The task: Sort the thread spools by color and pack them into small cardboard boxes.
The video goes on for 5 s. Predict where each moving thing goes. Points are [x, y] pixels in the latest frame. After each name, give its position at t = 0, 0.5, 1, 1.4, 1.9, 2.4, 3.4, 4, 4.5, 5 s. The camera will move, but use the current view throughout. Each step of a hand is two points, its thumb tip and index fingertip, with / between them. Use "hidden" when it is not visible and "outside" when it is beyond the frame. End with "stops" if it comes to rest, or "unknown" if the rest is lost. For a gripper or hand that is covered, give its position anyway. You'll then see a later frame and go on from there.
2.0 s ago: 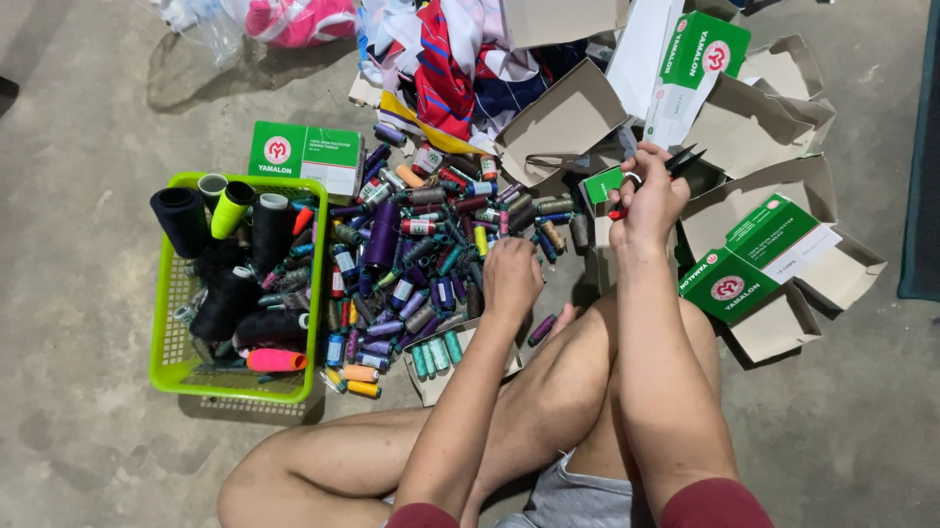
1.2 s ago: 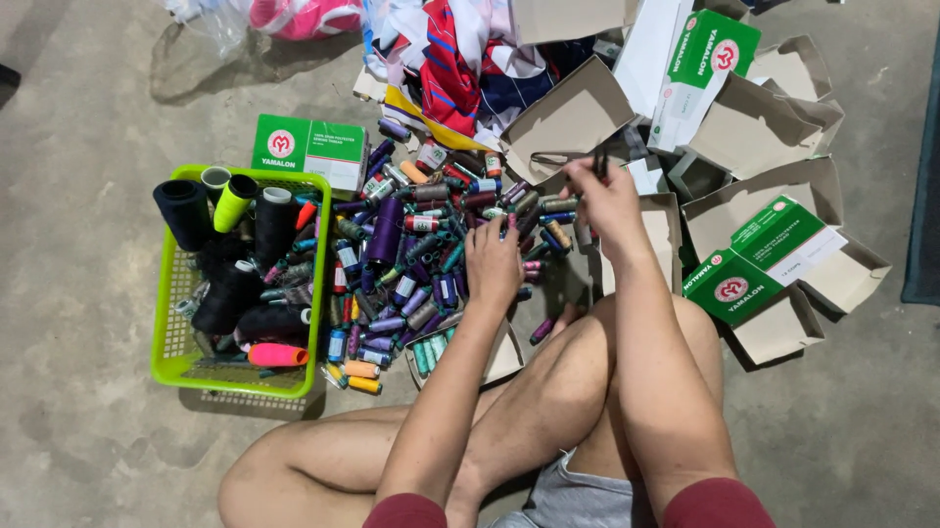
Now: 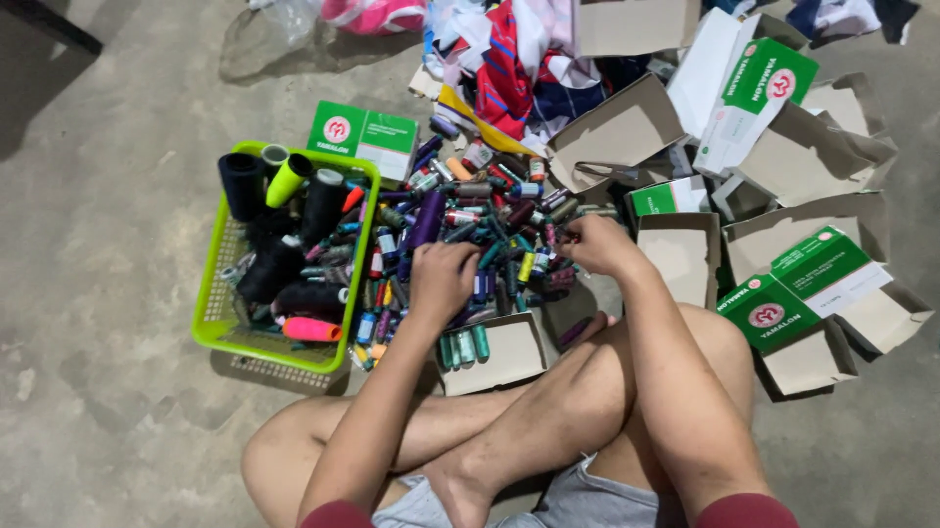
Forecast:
large black thread cone: [269, 273] [269, 273] [263, 273] [270, 270] [282, 259] [325, 181] [315, 198] [323, 209] stops
small pale teal thread spool: hidden hidden hidden hidden hidden hidden hidden hidden [238, 306] [405, 320]
left hand: [476, 257]/[479, 253] [289, 299]/[293, 306] [223, 299]/[214, 289] [249, 301]/[224, 281] [235, 295]/[210, 270] [143, 324]/[160, 309] [155, 328]/[156, 315] [152, 326]/[163, 313] [185, 296]/[194, 272] [392, 346]/[401, 345]
right hand: [557, 250]/[569, 249] [545, 249]/[551, 231] [461, 278]/[457, 235] [322, 276]/[304, 268] [269, 276]/[261, 234] [297, 206]/[321, 186] [267, 225]/[244, 200] [269, 317]/[267, 313] [239, 310]/[235, 304] [410, 322]/[405, 307]

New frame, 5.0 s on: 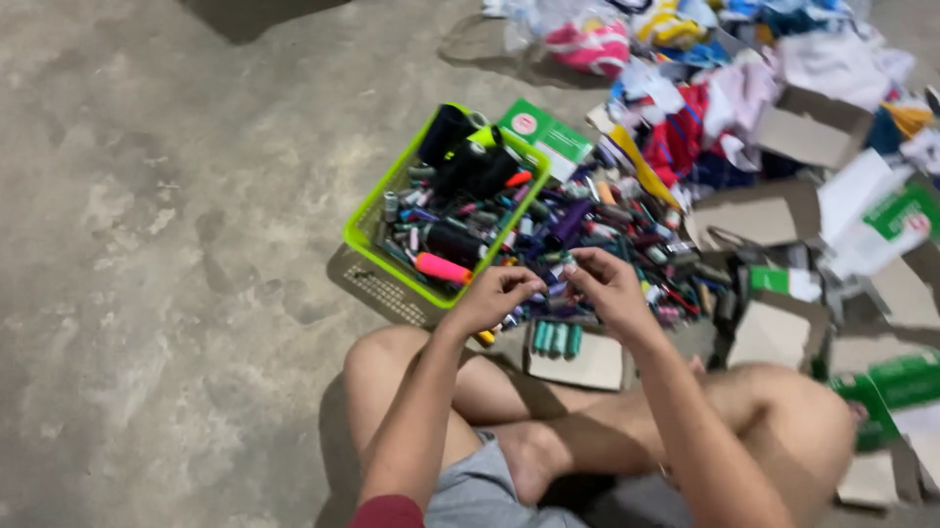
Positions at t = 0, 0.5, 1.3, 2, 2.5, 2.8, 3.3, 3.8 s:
small pale teal thread spool: [562, 267] [622, 310] [631, 315] [574, 322] [588, 327] [601, 356] [625, 409] [597, 336]
left hand: [540, 283]/[546, 286] [527, 295]/[510, 267] [510, 317]/[491, 282] [563, 324]/[562, 310] [582, 331]/[581, 317] [583, 361]/[591, 352] [607, 412]/[627, 411] [592, 347]/[590, 313]
right hand: [568, 269]/[566, 257] [622, 312]/[623, 305] [630, 325]/[635, 311] [590, 355]/[588, 322] [581, 355]/[573, 355] [589, 412]/[588, 359] [635, 414]/[635, 379] [606, 351]/[603, 331]

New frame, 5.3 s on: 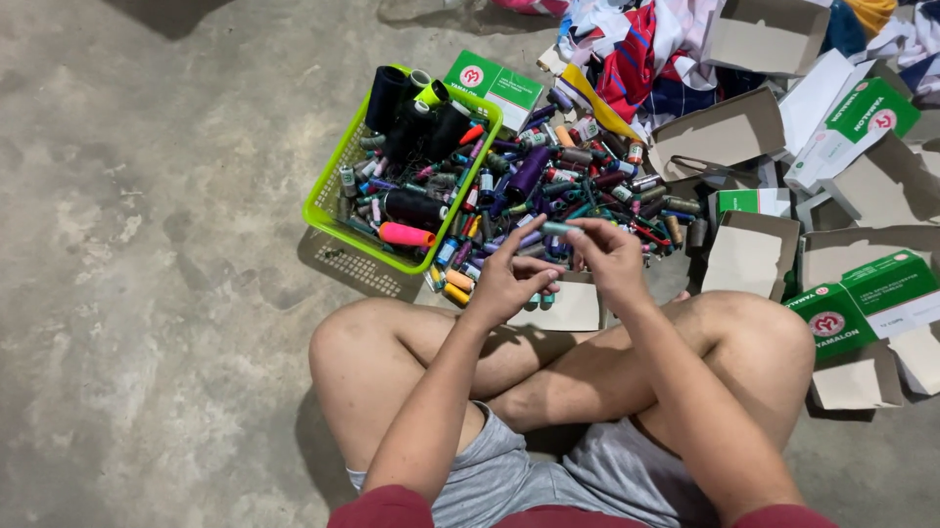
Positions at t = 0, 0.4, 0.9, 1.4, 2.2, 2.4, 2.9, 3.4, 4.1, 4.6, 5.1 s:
red and black thread snips: [649, 233] [649, 233] [649, 233] [642, 228] [608, 220] [581, 231] stops
small pale teal thread spool: [560, 229] [557, 229] [521, 223] [515, 222] [522, 231] [535, 234] [530, 233] [536, 232] stops
left hand: [552, 273]/[546, 216] [557, 269]/[527, 213] [516, 230]/[516, 214] [507, 229]/[506, 213] [517, 232]/[520, 220] [530, 239]/[532, 222] [536, 248]/[532, 218] [541, 257]/[532, 221] [544, 247]/[519, 233] [542, 251]/[535, 225] [542, 253]/[528, 211]
right hand: [572, 232]/[567, 220] [571, 232]/[568, 220] [632, 203]/[634, 183] [640, 226]/[654, 211] [576, 231]/[582, 214] [544, 245]/[543, 217] [548, 233]/[546, 232] [555, 222]/[552, 232] stops

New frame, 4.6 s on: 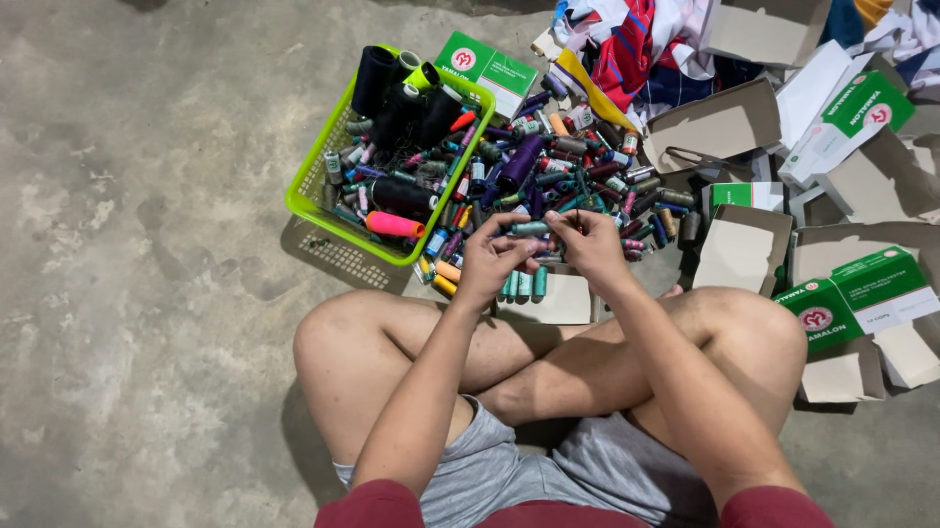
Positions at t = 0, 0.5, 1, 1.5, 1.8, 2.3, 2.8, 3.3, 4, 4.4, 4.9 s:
red and black thread snips: [574, 223] [578, 219] [573, 222] [584, 218] [601, 214] [587, 220] [573, 263] [585, 246] [628, 260] [607, 238] [607, 257]
small pale teal thread spool: [530, 227] [536, 223] [526, 229] [541, 217] [553, 210] [543, 220] [527, 270] [540, 250] [527, 222] stops
left hand: [537, 245]/[529, 218] [537, 247]/[523, 203] [532, 243]/[532, 220] [537, 248]/[526, 210] [472, 229]/[505, 225] [501, 251]/[520, 245] [498, 225]/[490, 205] [499, 239]/[484, 199] [510, 224]/[516, 218] stops
right hand: [547, 214]/[546, 229] [552, 212]/[551, 225] [547, 215]/[546, 231] [563, 208]/[560, 222] [576, 201]/[572, 218] [559, 214]/[555, 231] [546, 259]/[548, 276] [558, 240]/[557, 255] [632, 239]/[617, 252] [580, 247]/[575, 198] [597, 270]/[607, 282]

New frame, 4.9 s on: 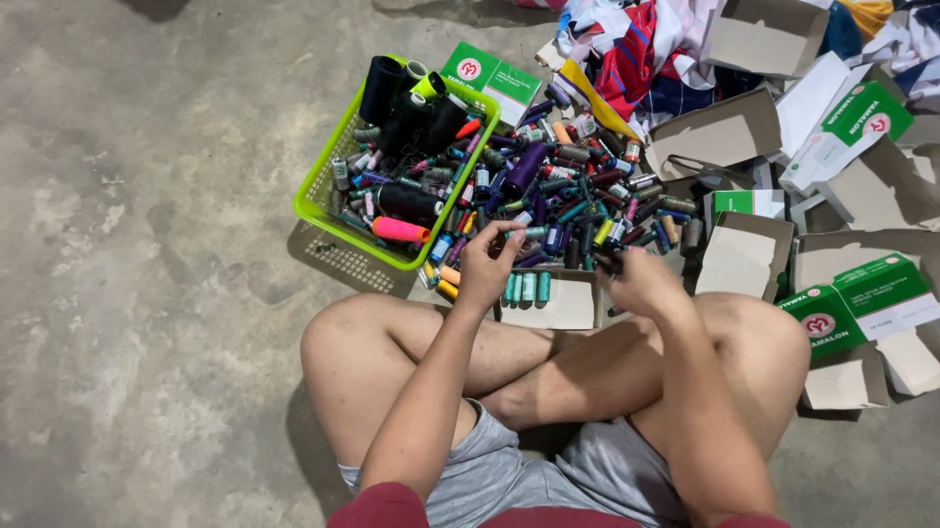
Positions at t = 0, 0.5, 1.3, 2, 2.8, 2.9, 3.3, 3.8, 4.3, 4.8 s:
red and black thread snips: [609, 263] [592, 243] [598, 240] [599, 221] [616, 223] [630, 219] [612, 234] [604, 229] [591, 239] [584, 242]
small pale teal thread spool: [532, 233] [534, 242] [536, 238] [547, 214] [570, 201] [583, 195] [562, 214] [553, 225] [543, 249] [536, 243]
left hand: [520, 233]/[526, 227] [540, 243]/[543, 230] [539, 260]/[538, 227] [583, 337]/[574, 332] [605, 330]/[602, 316] [578, 284]/[579, 282] [497, 254]/[497, 240] [621, 379]/[590, 373] [621, 374]/[590, 365] [587, 356]/[589, 343]
right hand: [600, 276]/[610, 287] [549, 243]/[543, 229] [556, 236]/[553, 225] [558, 218]/[560, 212] [578, 206]/[583, 204] [599, 206]/[599, 201] [580, 220]/[581, 216] [572, 227]/[570, 221] [557, 249]/[555, 243] [550, 245]/[549, 239]

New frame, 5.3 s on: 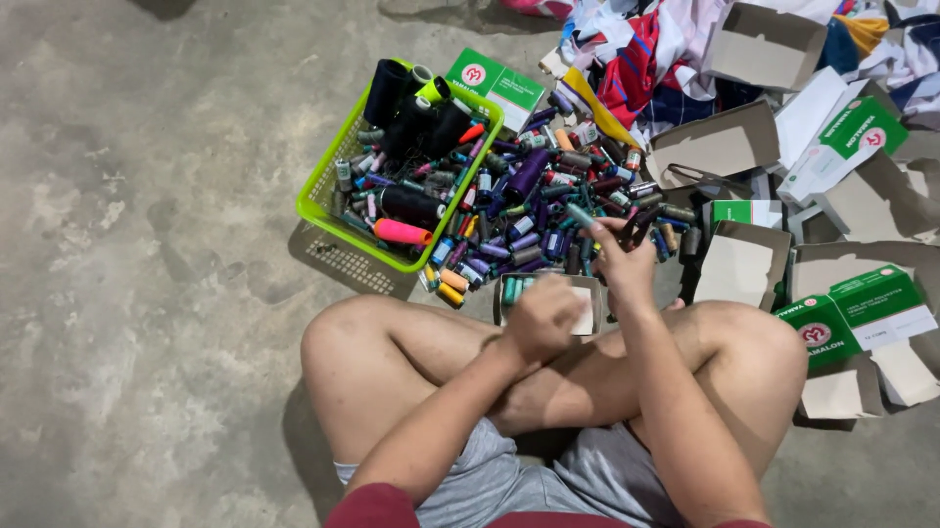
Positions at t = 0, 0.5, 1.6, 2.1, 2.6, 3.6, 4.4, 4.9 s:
red and black thread snips: [633, 230] [601, 248] [597, 246] [598, 247] [601, 247] [558, 263] [569, 271] [582, 263]
small pale teal thread spool: [580, 216] [544, 232] [540, 235] [543, 239] [546, 239] [543, 230] stops
left hand: [587, 308]/[576, 320] [547, 250]/[524, 218] [538, 246]/[525, 228] [535, 257]/[527, 234] [537, 250]/[532, 232] [530, 239]/[522, 229] stops
right hand: [595, 225]/[597, 220] [554, 247]/[560, 239] [560, 241]/[559, 238] [563, 242]/[560, 239] [566, 242]/[564, 237] [560, 239]/[542, 268] [562, 239]/[545, 268] [591, 231]/[558, 258]

